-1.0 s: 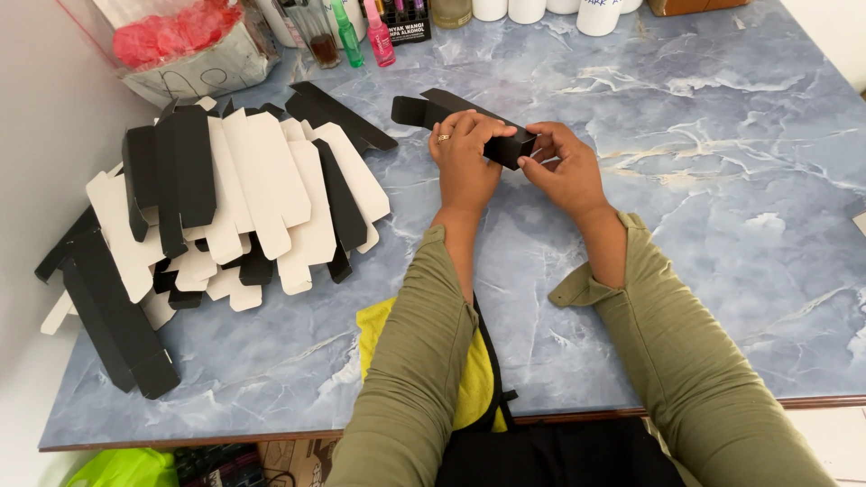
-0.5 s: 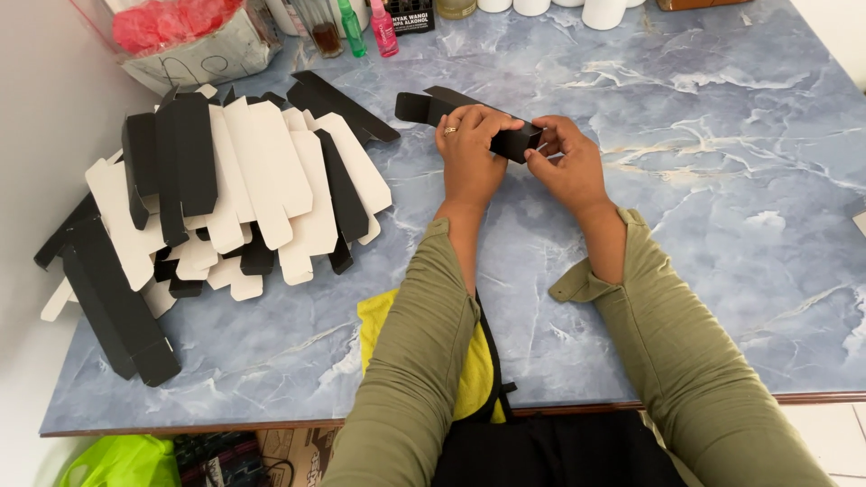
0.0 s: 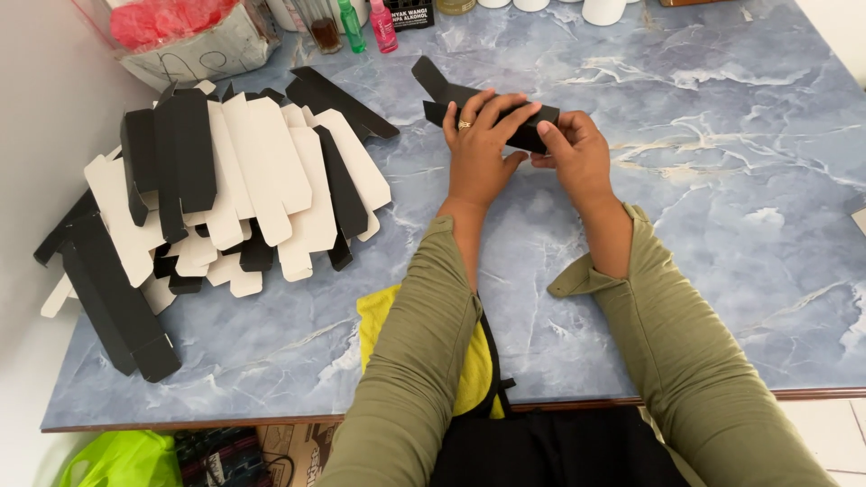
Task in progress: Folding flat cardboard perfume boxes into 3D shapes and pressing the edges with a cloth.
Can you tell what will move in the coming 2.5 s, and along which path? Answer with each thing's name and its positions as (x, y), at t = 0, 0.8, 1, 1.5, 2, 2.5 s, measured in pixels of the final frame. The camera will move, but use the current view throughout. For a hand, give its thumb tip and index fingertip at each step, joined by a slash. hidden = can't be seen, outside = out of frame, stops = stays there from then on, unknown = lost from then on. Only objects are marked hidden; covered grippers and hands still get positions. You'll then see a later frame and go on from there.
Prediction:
left hand: (520, 156)/(535, 106) (518, 143)/(526, 115) (520, 146)/(527, 119) (522, 149)/(531, 102) (520, 136)/(533, 105) (519, 144)/(529, 107)
right hand: (543, 123)/(549, 129) (538, 136)/(538, 110) (534, 141)/(542, 111) (535, 135)/(547, 111) (542, 124)/(537, 115) (549, 125)/(543, 109)

